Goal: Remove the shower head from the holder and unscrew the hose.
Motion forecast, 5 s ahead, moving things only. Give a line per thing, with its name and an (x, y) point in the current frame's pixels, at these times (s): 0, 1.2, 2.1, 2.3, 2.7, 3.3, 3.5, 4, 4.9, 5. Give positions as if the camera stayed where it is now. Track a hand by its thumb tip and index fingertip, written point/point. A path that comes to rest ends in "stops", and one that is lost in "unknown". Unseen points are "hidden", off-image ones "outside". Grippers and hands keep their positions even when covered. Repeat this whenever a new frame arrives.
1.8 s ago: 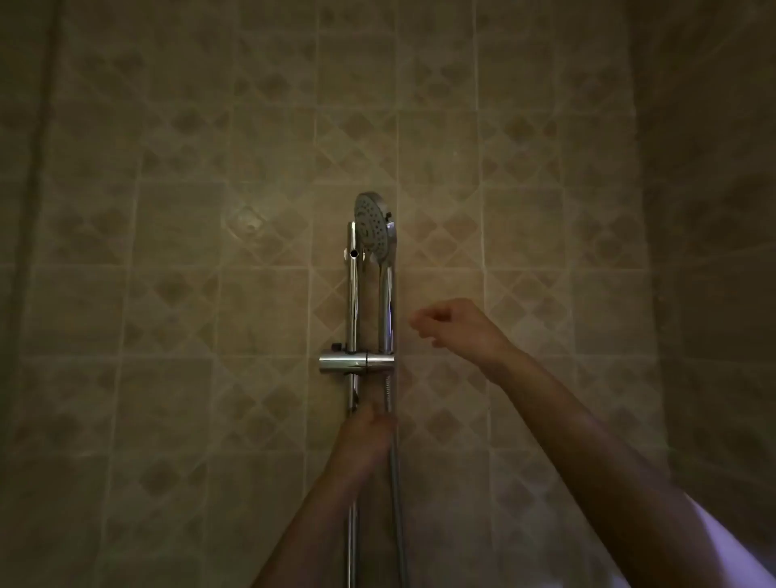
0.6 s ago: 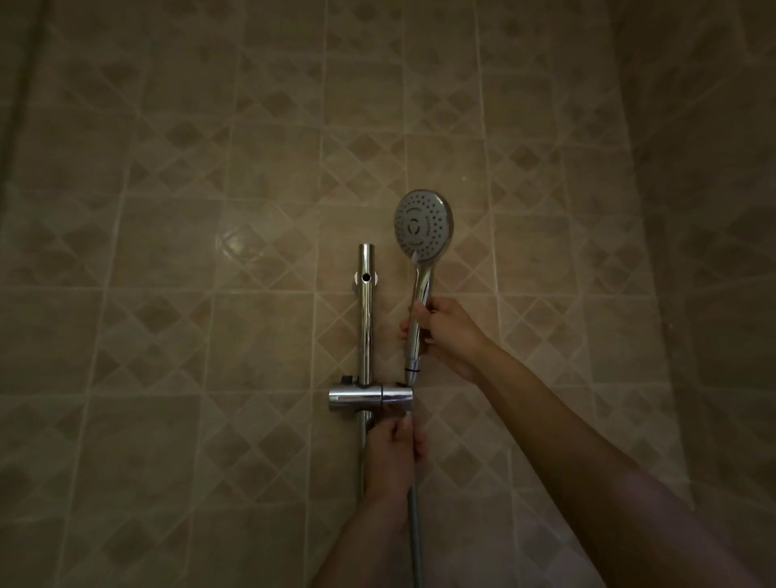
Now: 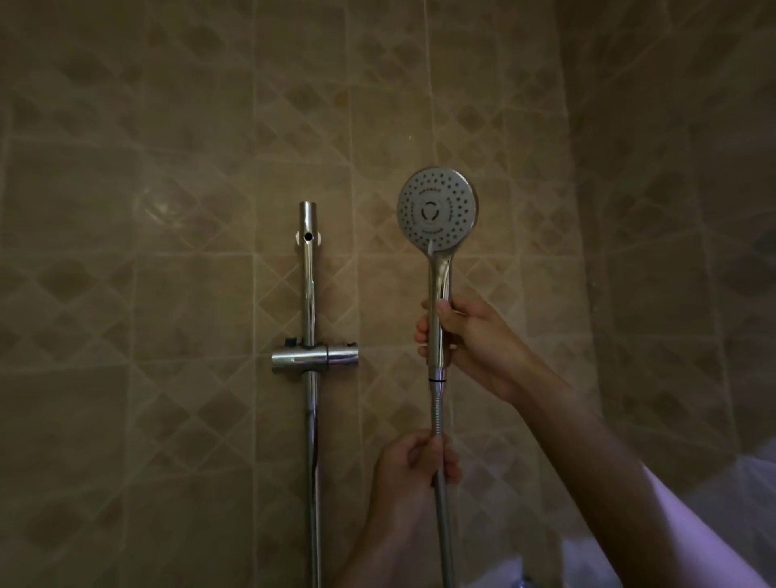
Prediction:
chrome handheld shower head: (439, 252) outside outside outside outside outside outside outside outside outside
flexible metal shower hose: (441, 503) outside hidden hidden hidden hidden hidden hidden hidden hidden
left hand: (437, 440)/(447, 447) outside outside outside outside outside outside outside outside outside
right hand: (434, 303)/(421, 311) outside outside outside outside outside outside outside outside outside

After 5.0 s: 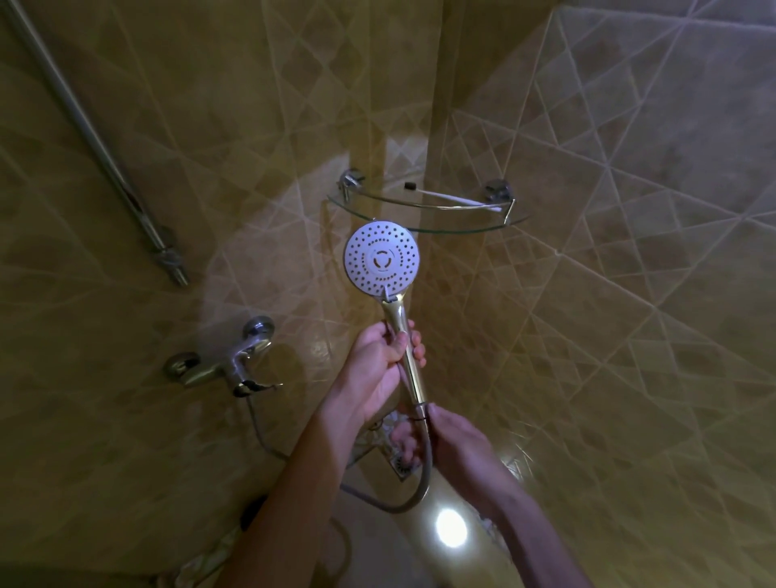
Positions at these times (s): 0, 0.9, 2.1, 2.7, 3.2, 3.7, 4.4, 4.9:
chrome handheld shower head: (389, 295) (379, 295) (384, 294) (385, 292) (381, 297) (377, 300) (383, 296) (367, 297)
right hand: (425, 405)/(402, 418) (422, 404)/(411, 413) (425, 409)/(414, 421) (421, 417)/(414, 419) (426, 411)/(402, 417) (411, 413)/(407, 423) (419, 406)/(395, 421) (423, 427)/(430, 427)

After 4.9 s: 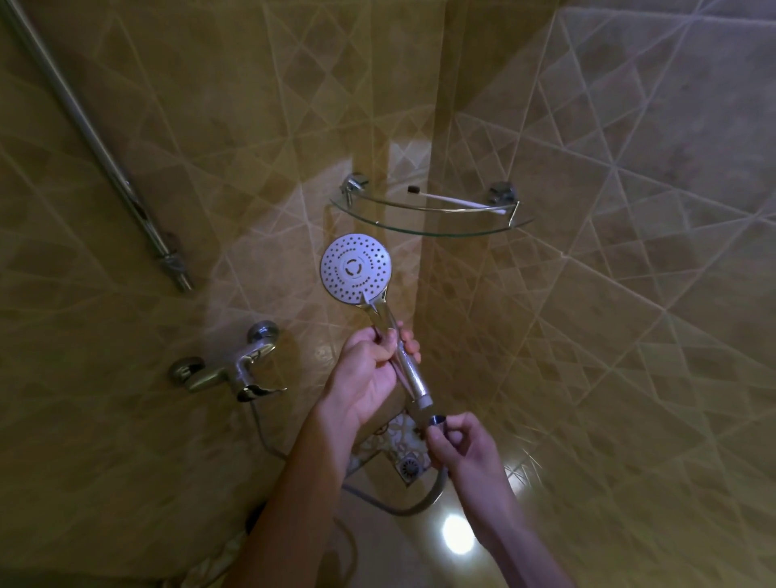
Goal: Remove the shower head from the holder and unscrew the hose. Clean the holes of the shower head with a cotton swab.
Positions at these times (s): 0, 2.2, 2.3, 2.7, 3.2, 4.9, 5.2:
chrome handheld shower head: (370, 302) hidden hidden hidden hidden (332, 303) (343, 302)
flexible metal shower hose: (380, 504) hidden hidden hidden hidden (232, 225) (232, 225)

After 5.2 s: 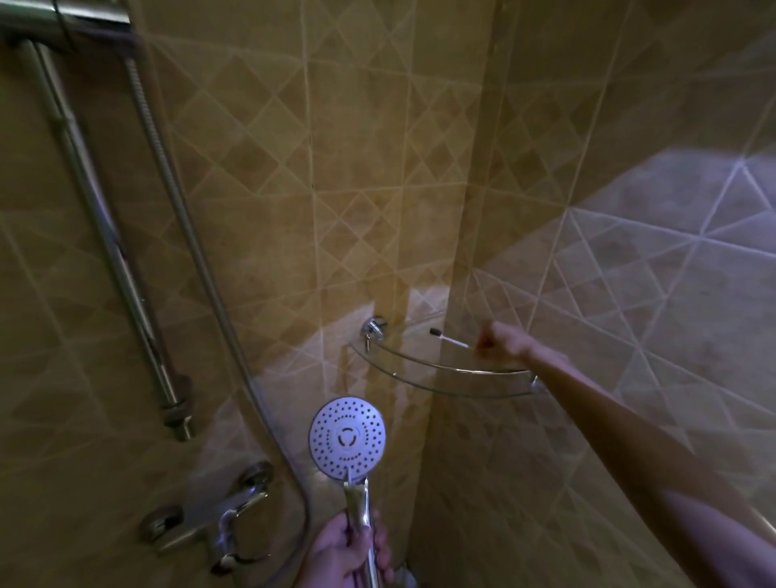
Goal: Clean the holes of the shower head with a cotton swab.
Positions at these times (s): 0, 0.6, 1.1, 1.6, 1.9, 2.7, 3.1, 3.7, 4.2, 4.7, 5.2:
chrome handheld shower head: (353, 478) (414, 522) outside outside outside outside outside outside outside outside outside
white toothbrush with dark bristles: (473, 347) (526, 455) outside (499, 566) (491, 587) (485, 566) (488, 563) outside outside outside (473, 567)
left hand: (404, 554)/(388, 534) outside/(427, 581) outside outside outside outside outside outside outside outside outside
right hand: (478, 354)/(479, 349) (528, 476)/(543, 473) outside (506, 565)/outside (498, 587)/outside (494, 557)/outside (497, 559)/outside outside outside outside (481, 563)/outside

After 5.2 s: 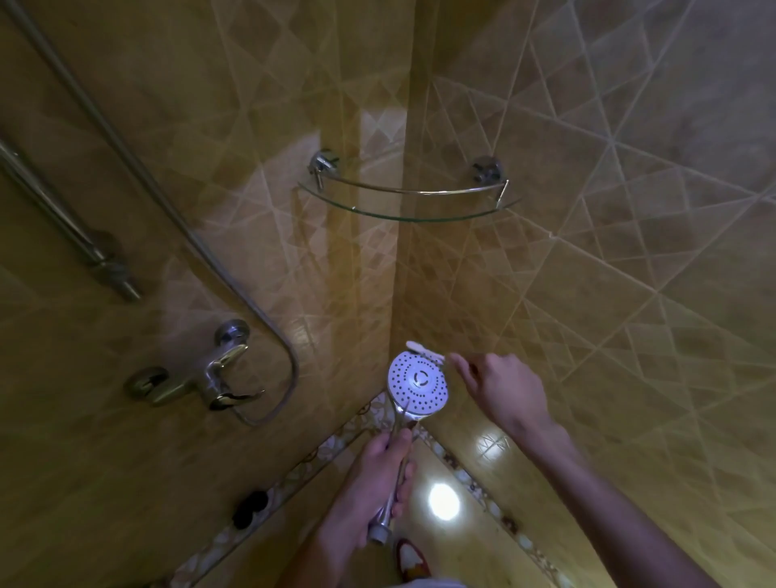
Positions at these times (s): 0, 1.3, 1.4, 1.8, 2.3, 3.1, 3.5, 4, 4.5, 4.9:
chrome handheld shower head: (409, 415) (405, 410) (406, 416) (408, 417) (405, 417) (397, 412) (390, 407) (382, 401) (368, 397) (362, 393)
white toothbrush with dark bristles: (443, 360) (444, 353) (450, 360) (435, 403) (441, 360) (441, 369) (435, 370) (434, 377) (416, 406) (407, 409)
left hand: (409, 433)/(408, 452) (402, 432)/(405, 450) (404, 434)/(404, 455) (406, 434)/(407, 454) (402, 436)/(403, 456) (395, 428)/(399, 452) (389, 425)/(395, 446) (382, 420)/(390, 437) (370, 413)/(380, 433) (364, 410)/(375, 433)
right hand: (449, 357)/(473, 374) (452, 348)/(473, 375) (458, 358)/(478, 385) (448, 395)/(458, 403) (446, 360)/(469, 379) (450, 372)/(463, 386) (445, 372)/(457, 386) (444, 383)/(455, 399) (426, 412)/(431, 424) (421, 407)/(428, 416)

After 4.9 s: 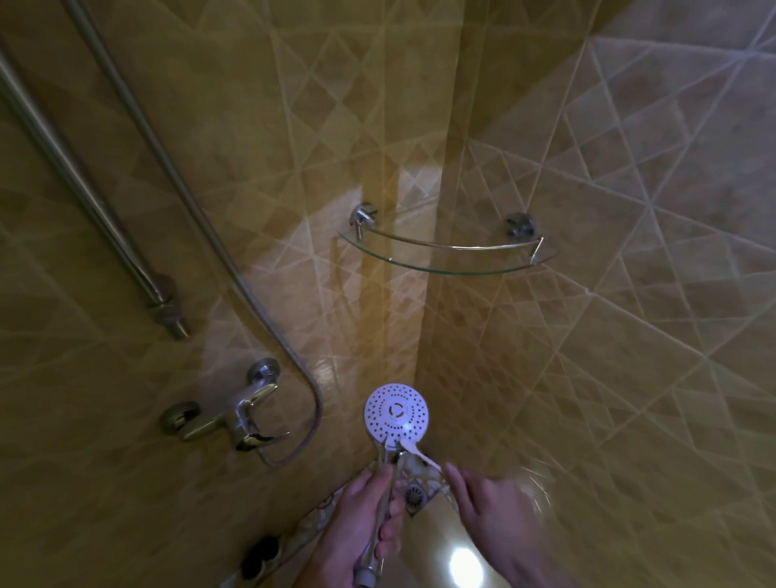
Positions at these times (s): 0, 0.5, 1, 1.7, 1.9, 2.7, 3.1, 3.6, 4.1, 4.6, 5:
chrome handheld shower head: (392, 446) (398, 442) (401, 451) (392, 449) (399, 447) (394, 449) (394, 451) (404, 459) stops
white toothbrush with dark bristles: (436, 467) (437, 452) (469, 434) (438, 470) (454, 418) (403, 454) (411, 436) (436, 394) (410, 443) (429, 424) (438, 424)
left hand: (393, 464)/(403, 491) (398, 460)/(404, 484) (401, 472)/(406, 498) (395, 468)/(400, 490) (400, 467)/(406, 488) (393, 470)/(398, 497) (394, 473)/(397, 496) (404, 482)/(407, 505) (401, 486)/(405, 509) stops
right hand: (452, 466)/(459, 475) (448, 454)/(457, 463) (477, 439)/(488, 479) (447, 469)/(453, 492) (460, 417)/(476, 463) (411, 446)/(441, 462) (422, 429)/(455, 446) (443, 394)/(469, 409) (420, 432)/(451, 449) (440, 417)/(470, 432) (449, 417)/(470, 429)

